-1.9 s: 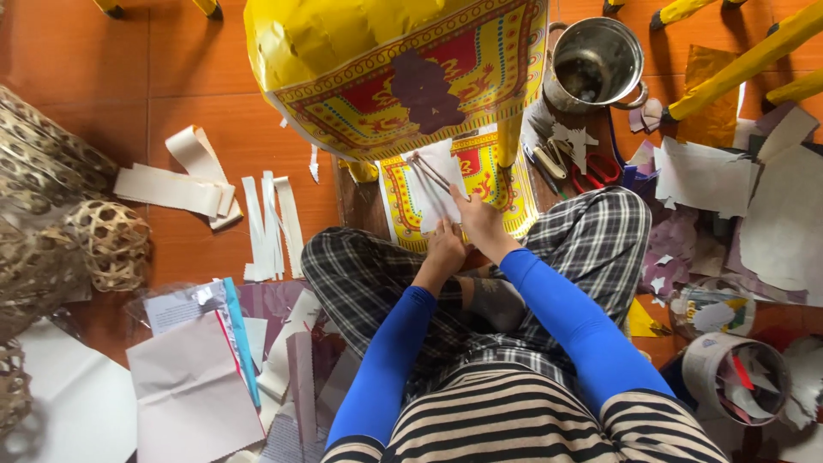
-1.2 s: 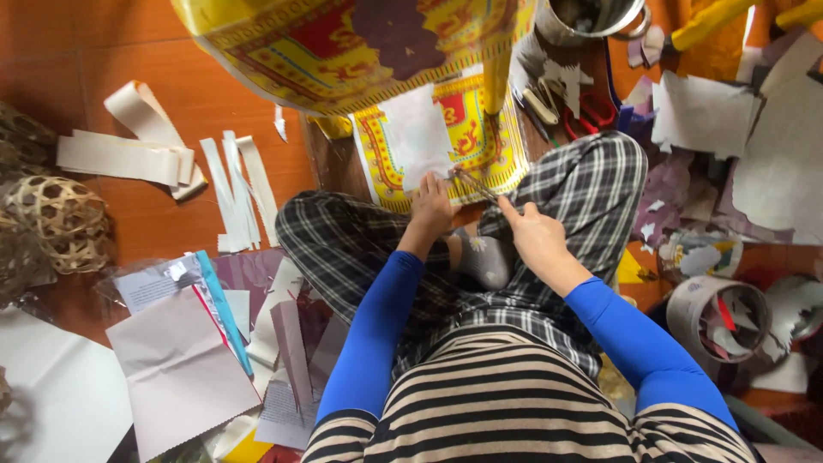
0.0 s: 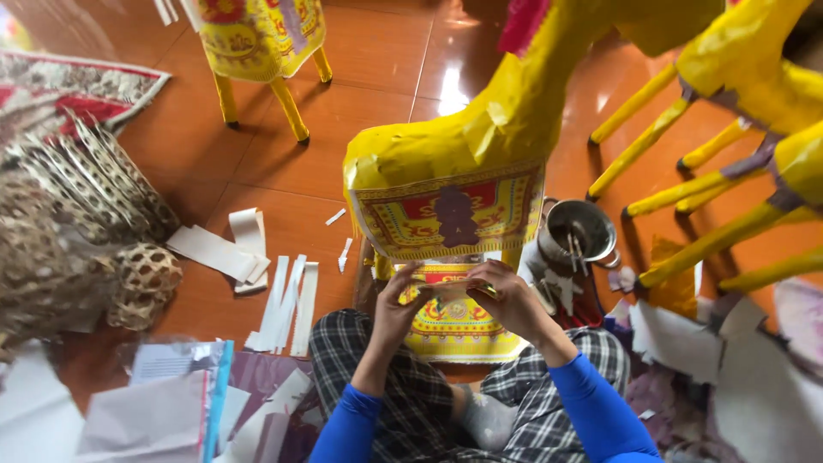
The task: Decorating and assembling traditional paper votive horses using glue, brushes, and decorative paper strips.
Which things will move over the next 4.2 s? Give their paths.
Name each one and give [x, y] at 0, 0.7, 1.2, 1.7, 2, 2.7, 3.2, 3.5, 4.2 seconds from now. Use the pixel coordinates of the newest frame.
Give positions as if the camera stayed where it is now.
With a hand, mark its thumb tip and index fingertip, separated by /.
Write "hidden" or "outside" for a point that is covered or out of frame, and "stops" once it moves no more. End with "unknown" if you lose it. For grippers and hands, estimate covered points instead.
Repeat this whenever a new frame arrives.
red saddle paper cutout with medallion: [446, 288] [408, 134] [416, 142] [421, 141] [427, 147] [420, 147] [418, 157] [427, 171] [427, 171]
bunch of white paper strips: [285, 304] [285, 304] [285, 304] [285, 304] [285, 304] [285, 304] [285, 304] [285, 304] [251, 340]
left hand: [430, 293]/[412, 258] [385, 128]/[371, 120] [382, 145]/[382, 124] [434, 191]/[400, 127] [436, 199]/[399, 122] [422, 204]/[392, 128] [386, 200]/[388, 136] [282, 266]/[258, 230] [275, 299]/[269, 294]
right hand: [470, 296]/[466, 285] [436, 120]/[445, 109] [453, 132]/[450, 131] [458, 113]/[459, 117] [392, 110]/[405, 121] [437, 193]/[440, 127] [464, 208]/[446, 147] [525, 305]/[510, 289] [535, 354]/[537, 353]

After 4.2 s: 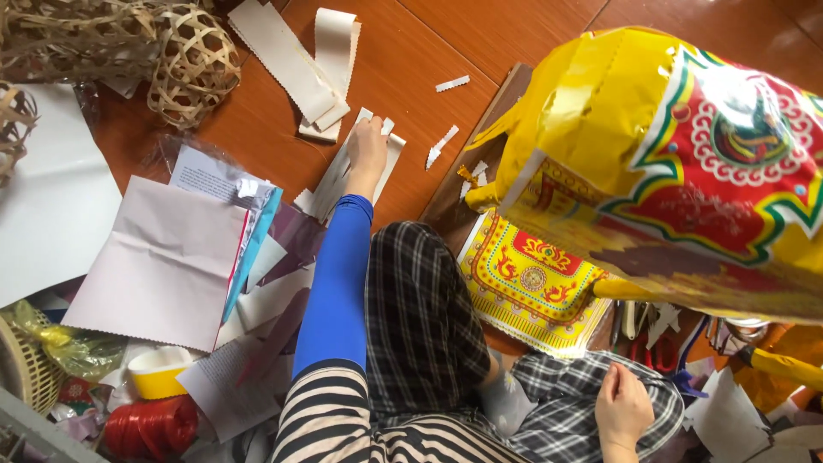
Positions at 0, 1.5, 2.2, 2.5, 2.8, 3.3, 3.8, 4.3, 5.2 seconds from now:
bunch of white paper strips: [345, 167] outside hidden outside outside outside stops
left hand: [385, 135]/[381, 126] [813, 315]/outside unknown
right hand: [613, 366]/[614, 365] outside unknown

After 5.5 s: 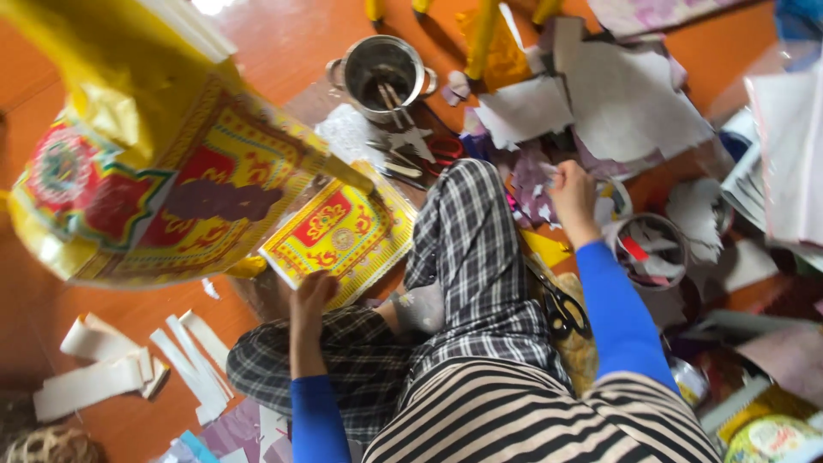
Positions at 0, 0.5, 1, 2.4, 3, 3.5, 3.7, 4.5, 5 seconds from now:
yellow paper horse with red mane: [154, 167] [154, 167] [154, 167] [154, 167] [154, 167] [154, 167] [154, 167] [154, 167] [183, 178]
small colorful paper ornament: [550, 172] [384, 256] [364, 251] [322, 154] outside outside outside outside outside
left hand: [324, 276]/[326, 270] [373, 262]/[360, 240] [366, 248]/[360, 244] [309, 191]/[292, 182] outside outside unknown
right hand: [558, 174]/[559, 170] [384, 251]/[372, 245] [375, 90]/[366, 84] [323, 193]/[308, 155] outside outside outside outside [306, 86]/[313, 99]

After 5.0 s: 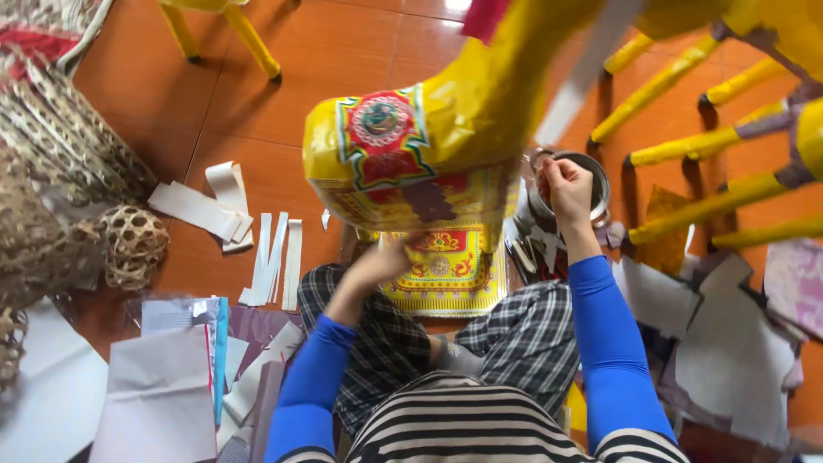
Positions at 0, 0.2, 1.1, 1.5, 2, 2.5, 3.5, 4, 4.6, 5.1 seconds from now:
yellow paper horse with red mane: [424, 148] [435, 174] [418, 119] [472, 81] [492, 91] [467, 92] stops
large white-backed decorative paper cutout: [733, 367] [733, 367] [733, 367] [733, 367] [733, 367] [733, 367] [816, 384] [784, 388] [753, 353] [512, 298]
left hand: [422, 249]/[418, 220] [468, 314]/[466, 293] [421, 255]/[425, 239] [388, 202]/[380, 189] [388, 213]/[381, 199] [396, 296]/[394, 288] [402, 307]/[400, 299] [391, 316]/[392, 308] [393, 306]/[390, 302] [412, 264]/[431, 268]
right hand: [550, 159]/[545, 169] [527, 163]/[516, 161] [486, 178]/[490, 168] [475, 200]/[493, 185] [480, 215]/[497, 197] [492, 320]/[493, 317] [698, 362]/[708, 365] [685, 361]/[688, 367] [726, 374]/[724, 378] [485, 323]/[475, 314]

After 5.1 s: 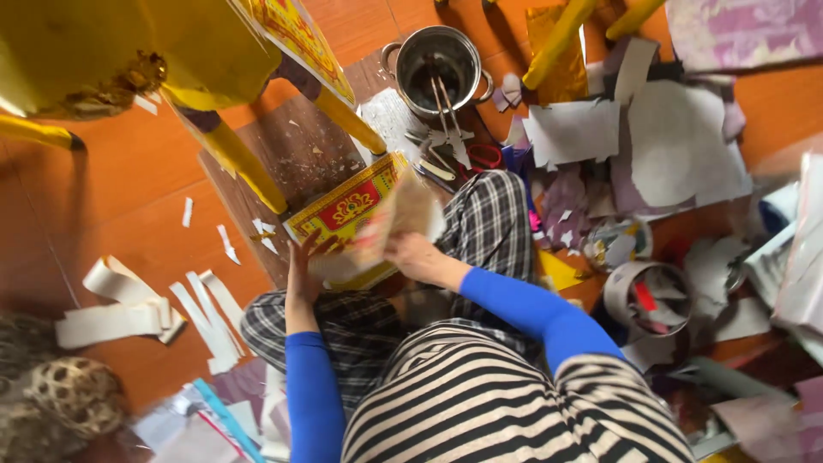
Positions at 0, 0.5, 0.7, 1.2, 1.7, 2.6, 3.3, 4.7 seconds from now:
large white-backed decorative paper cutout: [386, 231] [367, 227] [364, 221] [368, 218] [364, 218] [352, 228] [341, 234] [335, 244]
thin wooden glue stick: [440, 107] [440, 107] [453, 90] [464, 74] [465, 74] [449, 142] [407, 223] [325, 238]
thin wooden glue stick: [449, 105] [449, 105] [458, 87] [470, 75] [470, 73] [482, 109] stops
left hand: [293, 241]/[321, 230] [322, 244]/[318, 236] [336, 251]/[326, 238] [334, 247]/[331, 241] [333, 247]/[332, 240] [328, 260]/[312, 237] [325, 268]/[322, 242] [386, 277]/[380, 253]
right hand: [396, 253]/[382, 250] [439, 140]/[439, 137] [469, 118]/[465, 112] [481, 106]/[481, 95] [483, 84]/[487, 81] [466, 167]/[464, 159] [431, 251]/[426, 238] [359, 254]/[347, 242]

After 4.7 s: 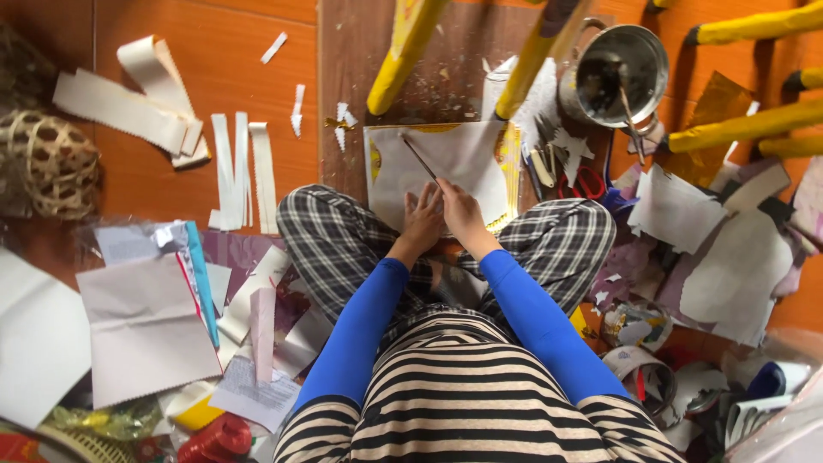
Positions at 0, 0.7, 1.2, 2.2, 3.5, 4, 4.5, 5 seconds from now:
thin wooden glue stick: [420, 159] [404, 179] [407, 188] [485, 146] [549, 168] [533, 157] [602, 123] [637, 106]
left hand: [444, 224]/[451, 199] [438, 224]/[448, 203] [438, 221]/[448, 202] [446, 224]/[460, 195] [436, 194]/[442, 182] [383, 168]/[375, 159] [388, 169]/[377, 163] [405, 164]/[402, 155]
right hand: [446, 193]/[440, 176] [443, 193]/[433, 186] [439, 198]/[428, 192] [518, 175]/[507, 162] [579, 173]/[568, 169] [569, 171]/[562, 169] [628, 141]/[623, 139] [638, 129]/[638, 127]

